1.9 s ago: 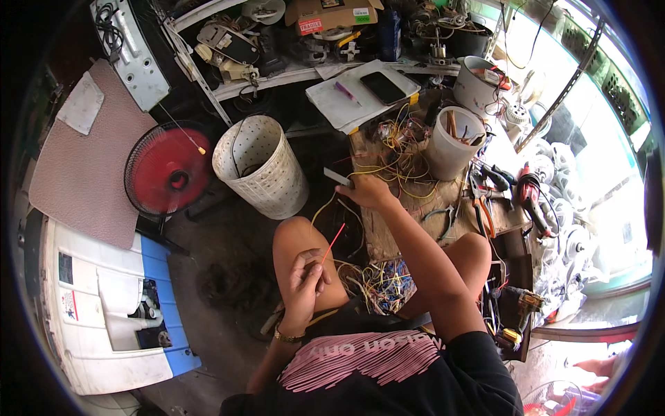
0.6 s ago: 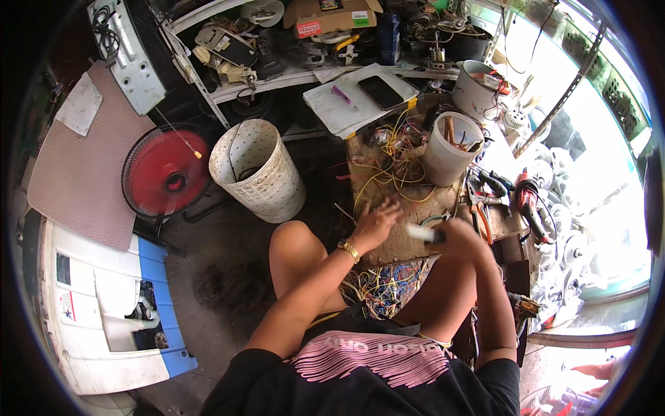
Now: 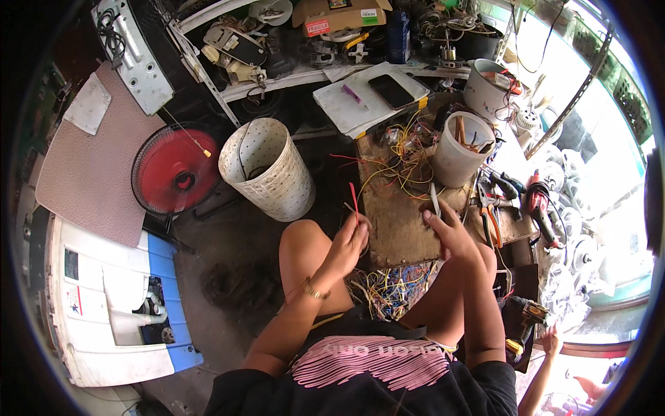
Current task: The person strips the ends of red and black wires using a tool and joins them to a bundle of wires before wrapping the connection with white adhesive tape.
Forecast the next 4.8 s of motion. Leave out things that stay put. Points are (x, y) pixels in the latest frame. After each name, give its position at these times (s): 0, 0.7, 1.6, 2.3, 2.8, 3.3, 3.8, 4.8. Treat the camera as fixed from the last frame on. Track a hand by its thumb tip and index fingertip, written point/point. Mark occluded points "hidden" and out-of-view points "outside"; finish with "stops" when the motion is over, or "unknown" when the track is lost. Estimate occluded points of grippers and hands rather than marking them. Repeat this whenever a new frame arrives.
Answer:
knife with red handle: (437, 213) (415, 244) (365, 282) (371, 285) (375, 283) (380, 280) (421, 253) (376, 285)
red wire: (355, 204) (363, 259) (378, 262) (389, 266) (388, 270) (385, 276) (372, 278) (375, 282)
left hand: (366, 224)/(369, 232) (346, 285)/(350, 291) (352, 287)/(356, 287) (358, 289)/(361, 289) (358, 296)/(357, 298) (353, 303)/(352, 305) (330, 307)/(331, 310) (343, 304)/(345, 310)
right hand: (421, 217)/(428, 201) (393, 245)/(401, 230) (365, 285)/(362, 275) (369, 289)/(368, 280) (376, 285)/(376, 281) (383, 282)/(380, 276) (423, 258)/(421, 255) (377, 285)/(376, 278)

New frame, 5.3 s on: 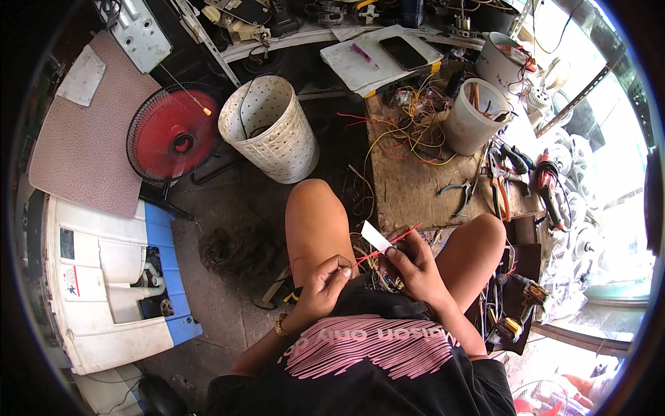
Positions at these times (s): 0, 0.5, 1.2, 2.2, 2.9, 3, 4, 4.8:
knife with red handle: (388, 249) (391, 248) (393, 242) (385, 249) (399, 249) (399, 249) (415, 204) (387, 228)
red wire: (387, 248) (386, 248) (383, 247) (387, 247) (389, 255) (389, 255) (357, 233) (363, 241)
left hand: (350, 268)/(352, 276) (350, 275)/(351, 281) (360, 273)/(360, 275) (369, 262)/(368, 262) (364, 273)/(365, 274) (364, 274)/(364, 275) (341, 255)/(345, 260) (345, 255)/(348, 259)
right hand: (391, 250)/(388, 242) (393, 246)/(391, 242) (396, 244)/(392, 241) (387, 251)/(385, 248) (399, 250)/(396, 248) (400, 249)/(398, 247) (415, 211)/(417, 195) (385, 233)/(383, 221)

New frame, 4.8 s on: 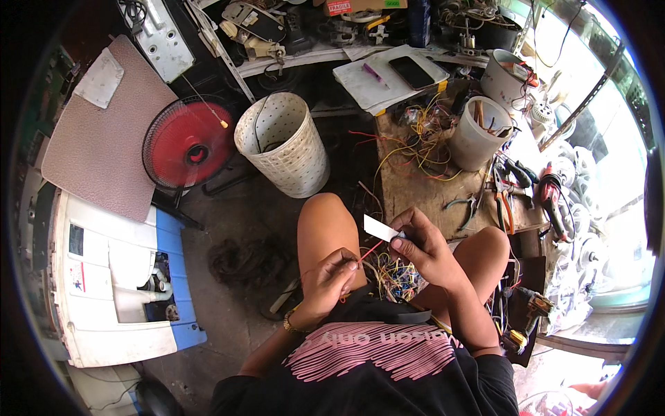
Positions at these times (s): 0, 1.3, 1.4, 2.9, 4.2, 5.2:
knife with red handle: (395, 237) (417, 252) (418, 252) (398, 254) (423, 200) (423, 200)
red wire: (372, 250) (390, 242) (388, 242) (371, 240) (373, 230) (387, 228)
left hand: (355, 263)/(358, 268) (380, 248)/(378, 251) (378, 249)/(375, 250) (362, 237)/(366, 238) (345, 224)/(352, 220) (381, 233)/(376, 232)
right hand: (393, 242)/(391, 230) (409, 230)/(400, 225) (408, 236)/(397, 232) (382, 232)/(378, 235) (386, 220)/(384, 224) (404, 218)/(400, 220)

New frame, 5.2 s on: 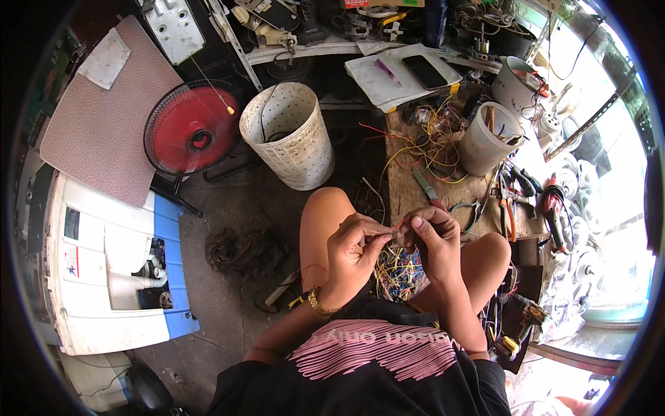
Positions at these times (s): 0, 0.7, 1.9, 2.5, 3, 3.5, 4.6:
red wire: (396, 228) (396, 230) (380, 228) (389, 226) (385, 232) (385, 232) (387, 213)
left hand: (390, 233)/(385, 231) (384, 237)/(383, 235) (366, 221)/(367, 222) (385, 231)/(380, 220) (383, 225)/(381, 226) (377, 226)/(379, 230) (383, 234)/(380, 218)
right hand: (414, 219)/(409, 221) (410, 216)/(407, 226) (400, 224)/(397, 218) (386, 236)/(385, 234) (387, 242)/(388, 240) (403, 227)/(400, 225) (387, 215)/(385, 225)

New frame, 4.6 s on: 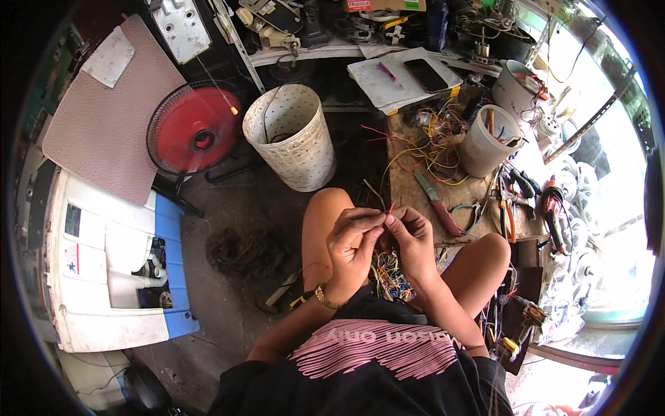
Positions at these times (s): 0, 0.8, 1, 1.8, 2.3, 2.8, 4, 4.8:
red wire: (390, 212) (384, 238) (382, 229) (373, 245) (287, 211) (334, 221) (374, 233) (378, 207)
left hand: (386, 232)/(383, 216) (305, 247)/(313, 262) (358, 234)/(354, 228) (344, 245)/(356, 243) (289, 199)/(288, 198) (319, 212)/(316, 218) (291, 246)/(292, 247) (343, 237)/(341, 236)
right hand: (390, 214)/(388, 224) (459, 183)/(459, 187) (439, 189)/(441, 195) (392, 248)/(383, 237) (449, 265)/(440, 254) (342, 234)/(336, 225) (453, 218)/(449, 216) (477, 169)/(483, 150)

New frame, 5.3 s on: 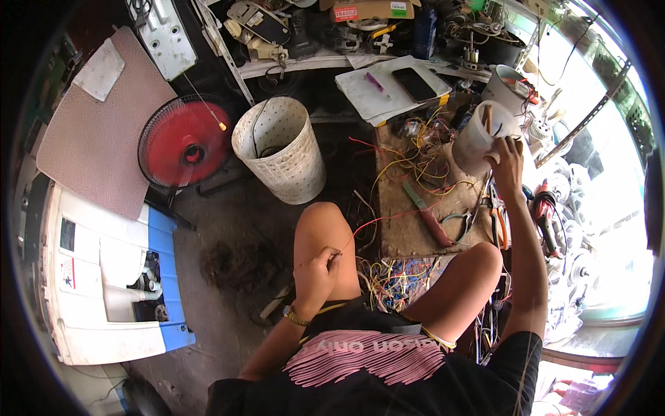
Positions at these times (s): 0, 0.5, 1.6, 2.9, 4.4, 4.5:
knife with red handle: (426, 212) (426, 212) (401, 283) (342, 287) (344, 293) (344, 293)
red wire: (372, 222) (378, 234) (380, 245) (385, 244) stops
translucent white plastic tub: (484, 138) (477, 158) (470, 160) stops
left hand: (339, 257)/(337, 254) (323, 266)/(322, 264) (326, 281)/(325, 279) (331, 287)/(330, 287) (336, 294)/(341, 293) (335, 294)/(340, 294)
right hand: (490, 158)/(496, 143) (478, 179)/(485, 163) (405, 293)/(404, 282) (342, 287)/(342, 283) (344, 289)/(340, 289) (344, 289)/(341, 289)

